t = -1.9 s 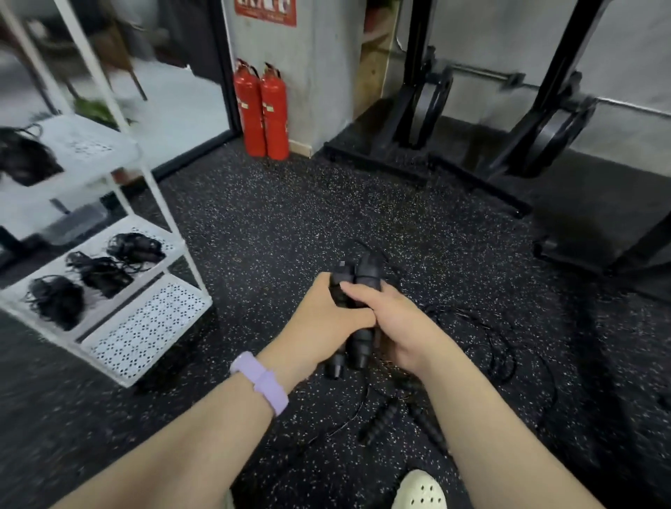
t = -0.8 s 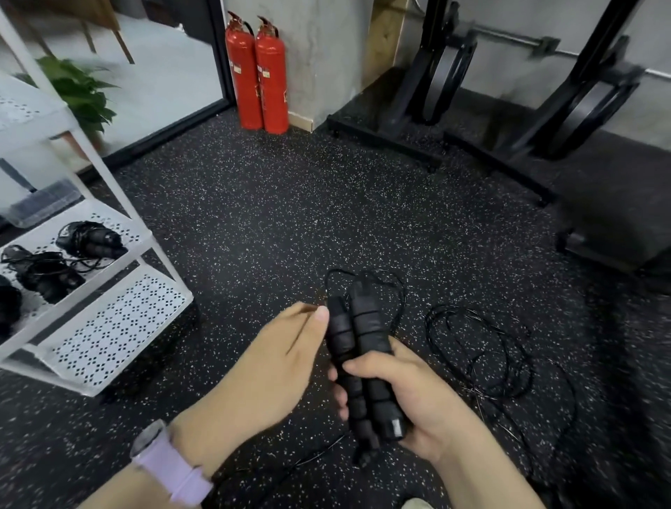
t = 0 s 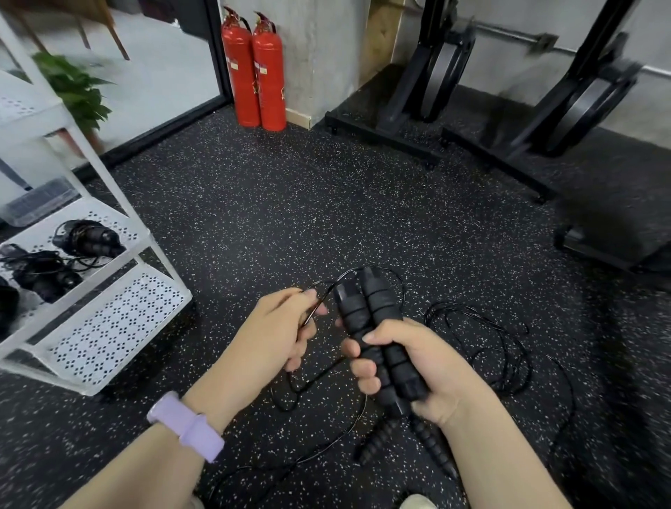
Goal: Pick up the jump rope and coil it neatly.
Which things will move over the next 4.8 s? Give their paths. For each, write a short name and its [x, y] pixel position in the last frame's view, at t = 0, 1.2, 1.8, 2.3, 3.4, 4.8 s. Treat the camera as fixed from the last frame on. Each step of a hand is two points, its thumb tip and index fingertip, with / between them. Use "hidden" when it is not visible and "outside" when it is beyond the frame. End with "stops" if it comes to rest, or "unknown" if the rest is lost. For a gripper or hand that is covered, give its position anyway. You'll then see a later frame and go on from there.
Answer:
black jump rope with foam handles: [380, 341] [353, 343] [325, 316] [321, 311] [307, 307] [322, 320]
left hand: [309, 290]/[321, 316] [283, 264]/[320, 318] [344, 287]/[338, 343] [307, 261]/[328, 297] [316, 279]/[314, 324] [323, 282]/[310, 344]
right hand: [361, 347]/[335, 324] [340, 354]/[314, 346] [309, 347]/[332, 312] [336, 309]/[289, 342] [304, 343]/[308, 294] [322, 357]/[338, 323]

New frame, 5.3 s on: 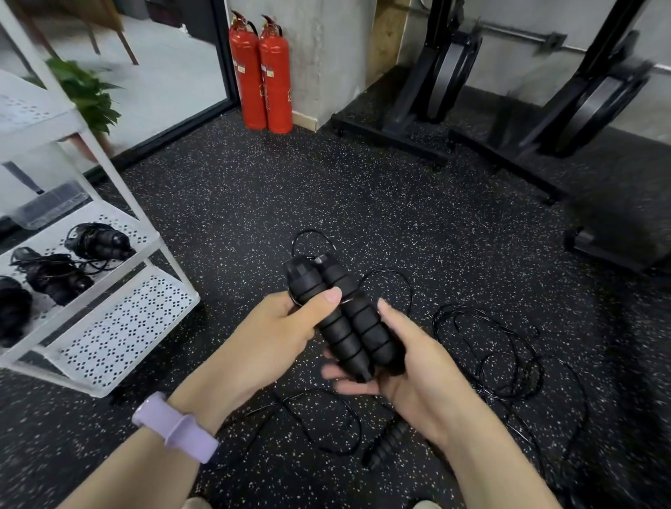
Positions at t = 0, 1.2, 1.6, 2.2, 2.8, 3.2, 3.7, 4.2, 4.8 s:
black jump rope with foam handles: [344, 315] [327, 295] [349, 299] [354, 286] [368, 282] [375, 285] [345, 314] [357, 335] [433, 307]
left hand: [337, 290]/[328, 330] [340, 292]/[338, 322] [351, 293]/[336, 329] [333, 296]/[348, 322] [313, 305]/[325, 328] [323, 294]/[345, 304] [314, 316]/[324, 328] [304, 302]/[323, 309] [289, 298]/[301, 286]
right hand: [373, 299]/[329, 324] [332, 332]/[347, 290] [379, 291]/[325, 309] [373, 292]/[359, 294] [390, 294]/[366, 298] [390, 291]/[358, 302] [375, 306]/[330, 329] [389, 327]/[341, 361] [456, 302]/[403, 305]

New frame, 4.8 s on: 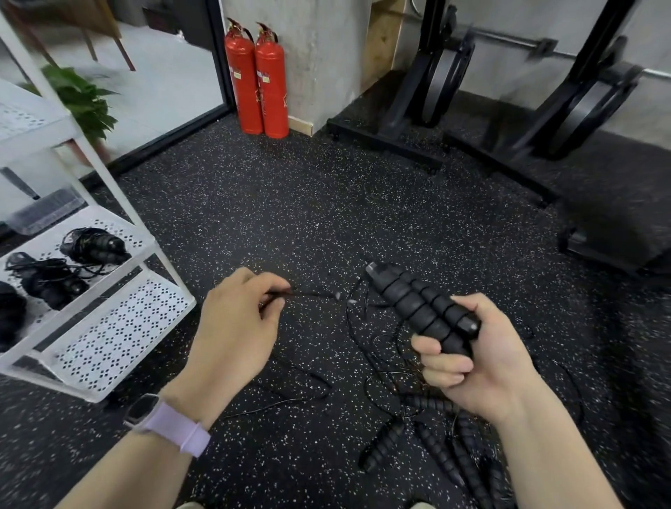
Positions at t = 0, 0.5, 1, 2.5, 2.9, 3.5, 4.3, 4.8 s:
black jump rope with foam handles: [421, 307] [400, 329] [403, 339] [378, 362] [377, 333] [383, 327] [363, 407] [342, 432]
left hand: [281, 300]/[292, 288] [346, 357]/[307, 254] [310, 309]/[311, 315] [316, 281]/[312, 322] [328, 294]/[334, 331] [353, 326]/[343, 348] [358, 368]/[341, 376] [345, 353]/[322, 361]
right hand: [444, 302]/[393, 306] [427, 317]/[387, 345] [427, 322]/[382, 347] [344, 380]/[329, 356] [340, 325]/[335, 309] [346, 311]/[350, 298] [342, 331]/[330, 412] unknown

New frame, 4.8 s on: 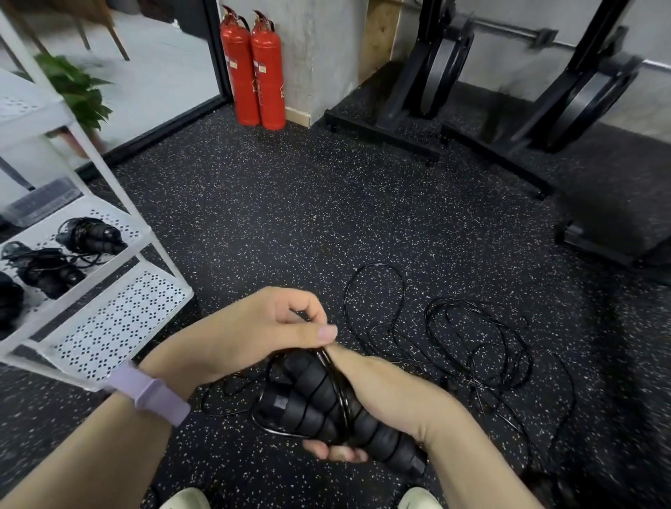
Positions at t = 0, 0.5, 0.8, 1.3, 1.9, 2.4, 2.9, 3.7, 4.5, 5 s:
black jump rope with foam handles: [335, 411] [378, 365] [419, 324] [365, 322] [286, 394] [374, 338] [397, 323] [329, 392] [395, 330] [412, 319]
left hand: [338, 335]/[316, 344] [323, 329]/[342, 339] [335, 321]/[326, 351] [349, 338]/[324, 349] [329, 358]/[295, 369] [321, 307]/[296, 347] [325, 326]/[320, 341] [333, 373]/[321, 369] [330, 309]/[313, 356] [345, 337]/[323, 350]

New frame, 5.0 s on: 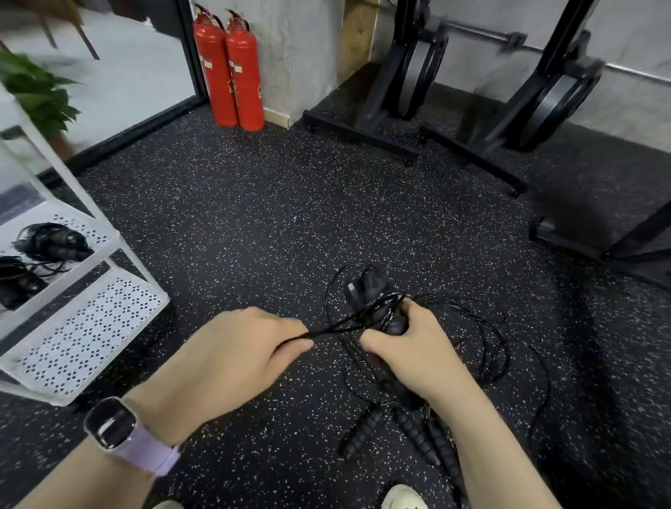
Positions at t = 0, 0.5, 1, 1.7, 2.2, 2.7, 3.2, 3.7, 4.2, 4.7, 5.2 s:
black jump rope with foam handles: [383, 318] [309, 382] [258, 423] [382, 324] [370, 325] [323, 336] [266, 404] [320, 301] [342, 299] [310, 389] [281, 398]
left hand: [314, 338]/[293, 353] [328, 409]/[288, 384] [308, 382]/[288, 379] [308, 332]/[281, 359] [309, 331]/[264, 355] [318, 356]/[296, 360] [304, 359]/[291, 368] [294, 303]/[292, 332] [311, 325]/[290, 340] [312, 413]/[308, 400] [304, 329]/[298, 358]
right hand: [361, 339]/[366, 318] [313, 405]/[310, 377] [262, 460]/[271, 432] [379, 356]/[358, 338] [358, 344]/[367, 339] [331, 360]/[334, 336] [300, 430]/[292, 410] [314, 330]/[312, 313] [346, 328]/[351, 322] [314, 402]/[308, 387] [313, 422]/[299, 395]

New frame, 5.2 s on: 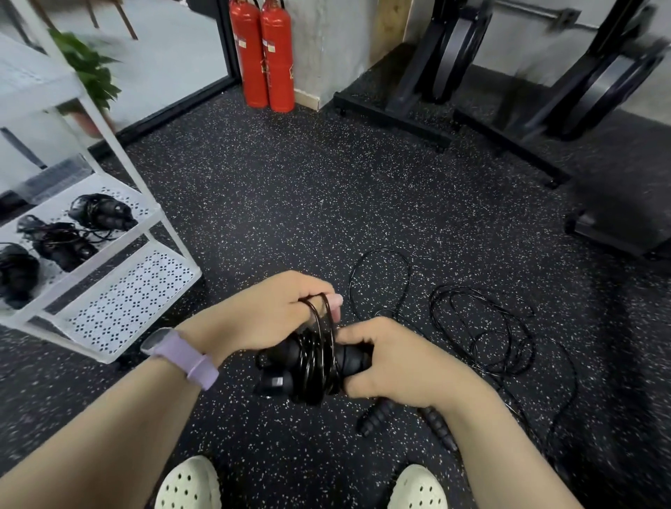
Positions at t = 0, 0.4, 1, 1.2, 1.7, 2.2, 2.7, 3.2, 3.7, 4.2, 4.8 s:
black jump rope with foam handles: [315, 364] [361, 287] [374, 272] [372, 271] [374, 269] [364, 277] [382, 276] [361, 289] [369, 291] [356, 297] [364, 300]
left hand: [338, 301]/[332, 329] [331, 300]/[329, 320] [351, 278]/[335, 295] [354, 281]/[335, 295] [370, 292]/[346, 295] [373, 282]/[325, 298] [376, 301]/[378, 289] [360, 315]/[348, 287] [356, 308]/[361, 294] [349, 313]/[343, 301] [348, 305]/[340, 301]
right hand: [344, 389]/[332, 364] [353, 317]/[345, 302] [361, 277]/[365, 262] [359, 278]/[362, 260] [372, 279]/[363, 261] [379, 270]/[346, 271] [394, 266]/[367, 259] [350, 335]/[342, 277] [349, 329]/[348, 284] [348, 347]/[336, 287] [356, 343]/[343, 289]

